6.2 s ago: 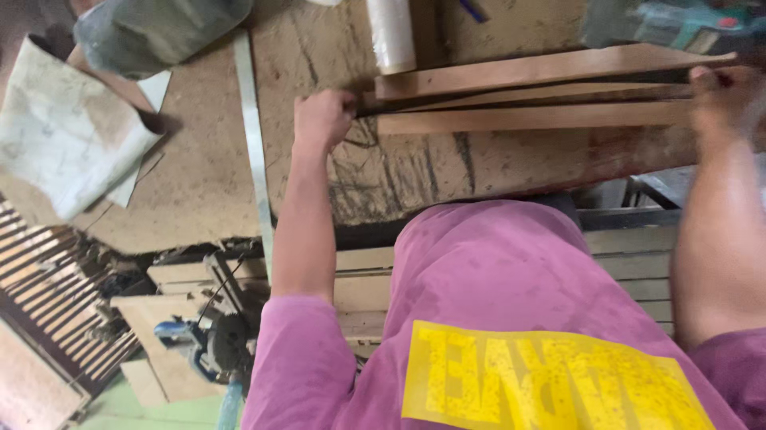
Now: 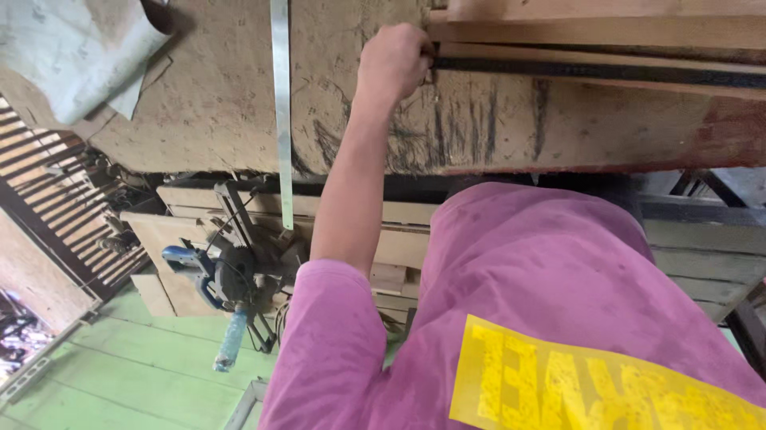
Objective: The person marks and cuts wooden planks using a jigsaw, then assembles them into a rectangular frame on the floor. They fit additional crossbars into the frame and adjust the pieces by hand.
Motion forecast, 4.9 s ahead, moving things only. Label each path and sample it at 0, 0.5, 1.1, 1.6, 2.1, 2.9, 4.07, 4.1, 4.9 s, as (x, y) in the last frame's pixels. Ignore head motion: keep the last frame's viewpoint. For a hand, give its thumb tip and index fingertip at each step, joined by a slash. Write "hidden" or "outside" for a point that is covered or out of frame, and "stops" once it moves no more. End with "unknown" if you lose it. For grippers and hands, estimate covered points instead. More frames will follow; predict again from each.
orange tape measure: (586, 70) (564, 66) (616, 121) (550, 145) (395, 95) (369, 94) hidden hidden hidden
bundle of wooden planks: (610, 36) (610, 36) (610, 36) (610, 36) (615, 28) (579, 51) outside outside hidden
left hand: (424, 59)/(429, 55) (426, 51)/(432, 47) (434, 123)/(428, 112) (537, 141)/(558, 75) (435, 82)/(386, 34) (539, 69)/(539, 68) unknown

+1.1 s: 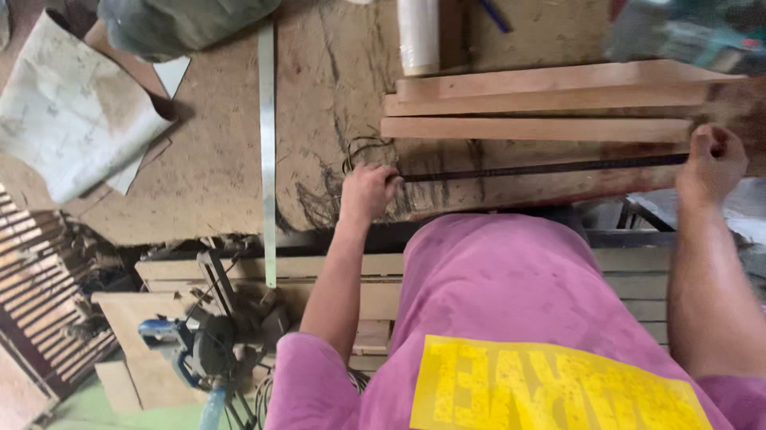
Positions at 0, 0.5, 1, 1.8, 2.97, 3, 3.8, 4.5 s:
orange tape measure: (539, 168) (489, 188) (365, 159) (344, 160) hidden hidden hidden hidden
bundle of wooden planks: (551, 104) (551, 104) (530, 104) (509, 121) outside outside outside hidden
left hand: (399, 179)/(394, 171) (478, 185)/(482, 137) (396, 148)/(355, 115) (474, 134)/(476, 134) outside outside unknown
right hand: (707, 123)/(716, 118) (519, 183)/(544, 128) (540, 156)/(551, 83) (542, 122)/(535, 109) outside outside unknown

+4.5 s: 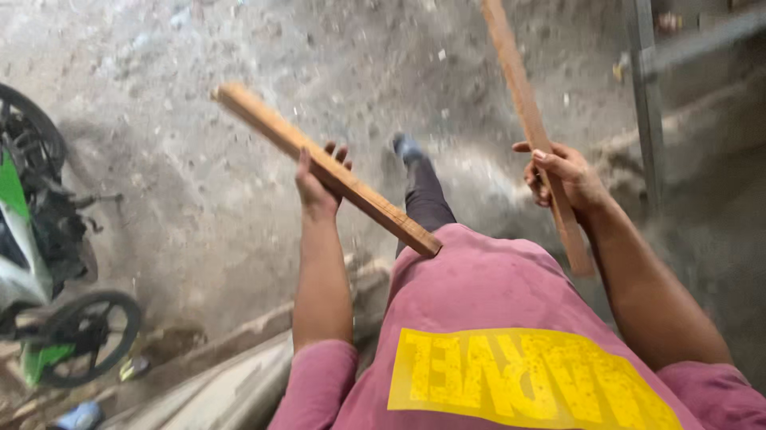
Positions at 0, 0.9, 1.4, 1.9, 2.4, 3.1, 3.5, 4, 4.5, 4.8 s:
bundle of wooden planks: (326, 170) outside outside outside outside outside outside outside outside outside
orange-brown wooden plank: (536, 134) outside outside outside outside outside outside outside outside outside
left hand: (300, 150)/(323, 144) outside outside outside outside outside outside outside outside outside
right hand: (539, 158)/(521, 155) outside outside outside outside outside outside outside outside outside

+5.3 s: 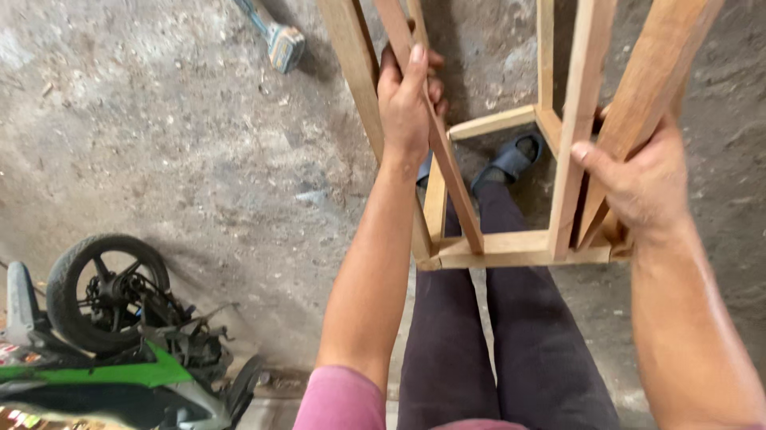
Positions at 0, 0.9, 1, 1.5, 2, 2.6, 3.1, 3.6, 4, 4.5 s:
bundle of wooden planks: (425, 102) (413, 87) (411, 88) (408, 91) (403, 84) (425, 103) (434, 105) (419, 91) (419, 98) (423, 109)
orange-brown wooden plank: (637, 102) (623, 98) (620, 99) (621, 100) (624, 71) (625, 79) (622, 77) (627, 80) (626, 81) (620, 103)
pale wooden plank: (578, 107) (577, 103) (575, 102) (579, 105) (581, 82) (581, 89) (579, 87) (581, 89) (581, 89) (580, 108)
left hand: (417, 52)/(420, 39) (414, 65)/(383, 23) (414, 73)/(383, 29) (409, 84)/(374, 27) (408, 67)/(370, 14) (416, 59)/(383, 29) (434, 57)/(393, 14) (417, 49)/(379, 14) (418, 54)/(386, 19) (420, 60)/(387, 21)
right hand: (573, 143)/(604, 106) (576, 139)/(603, 101) (576, 139)/(602, 98) (576, 137)/(605, 103) (578, 127)/(609, 84) (579, 131)/(608, 90) (576, 132)/(603, 93) (577, 133)/(604, 95) (574, 136)/(601, 97) (577, 140)/(606, 97)

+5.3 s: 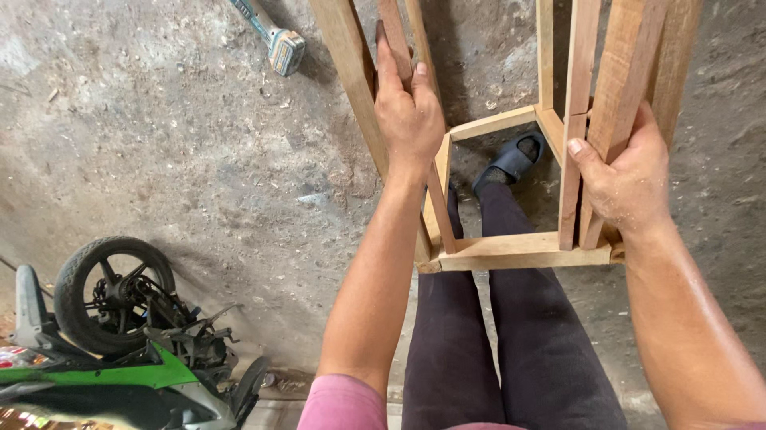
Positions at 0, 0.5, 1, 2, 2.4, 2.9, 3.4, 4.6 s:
bundle of wooden planks: (413, 102) (411, 104) (407, 111) (375, 211) (371, 209) (368, 207) (364, 207) (371, 212)
orange-brown wooden plank: (616, 96) (617, 94) (566, 103) hidden hidden hidden hidden hidden
pale wooden plank: (577, 102) (576, 101) (475, 66) (559, 66) (566, 68) (565, 84) (564, 124) (564, 111)
left hand: (417, 65)/(382, 25) (416, 63)/(382, 21) (484, 160)/(441, 111) (393, 199)/(388, 198) (400, 198)/(391, 194) (398, 199)/(388, 194) (395, 204)/(385, 196) (390, 197)/(378, 190)
right hand: (575, 141)/(605, 100) (574, 140)/(599, 103) (505, 269)/(510, 252) (534, 150)/(560, 128) (554, 135)/(578, 125) (544, 143)/(568, 134) (544, 144)/(565, 136) (549, 151)/(548, 121)

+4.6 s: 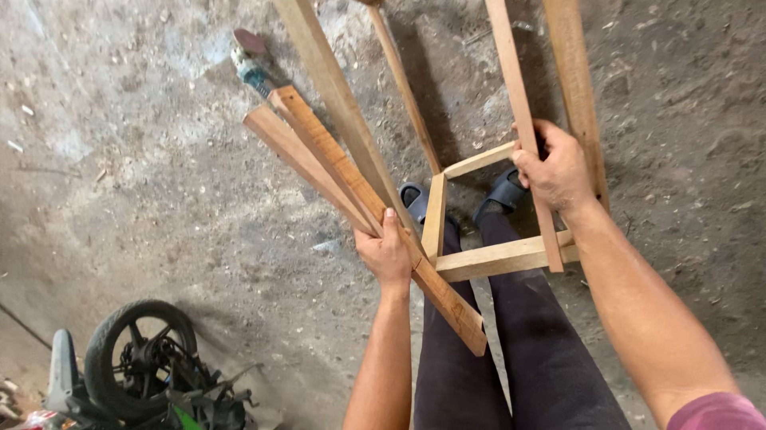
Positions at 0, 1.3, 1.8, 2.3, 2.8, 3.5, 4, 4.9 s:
bundle of wooden planks: (371, 225) (364, 226) (376, 275) (305, 303) (264, 318) (342, 315) (228, 177) (333, 142)
pale wooden plank: (523, 119) (543, 135) (517, 161) hidden hidden hidden hidden hidden
rectangular wooden frame: (461, 119) (461, 119) (461, 119) (461, 119) (467, 114) (483, 175) (485, 165) (546, 138)
left hand: (387, 209)/(376, 205) (388, 221)/(382, 221) (384, 256)/(384, 250) (337, 318)/(342, 267) (240, 291)/(254, 289) (341, 308)/(346, 291) (268, 217)/(259, 138) (327, 182)/(319, 107)
right hand: (516, 154)/(513, 130) (524, 147)/(528, 134) (511, 188)/(518, 187) (354, 402)/(383, 350) (464, 253)/(489, 253) (529, 308)/(541, 300) (534, 304)/(561, 302) (580, 278)/(609, 273)

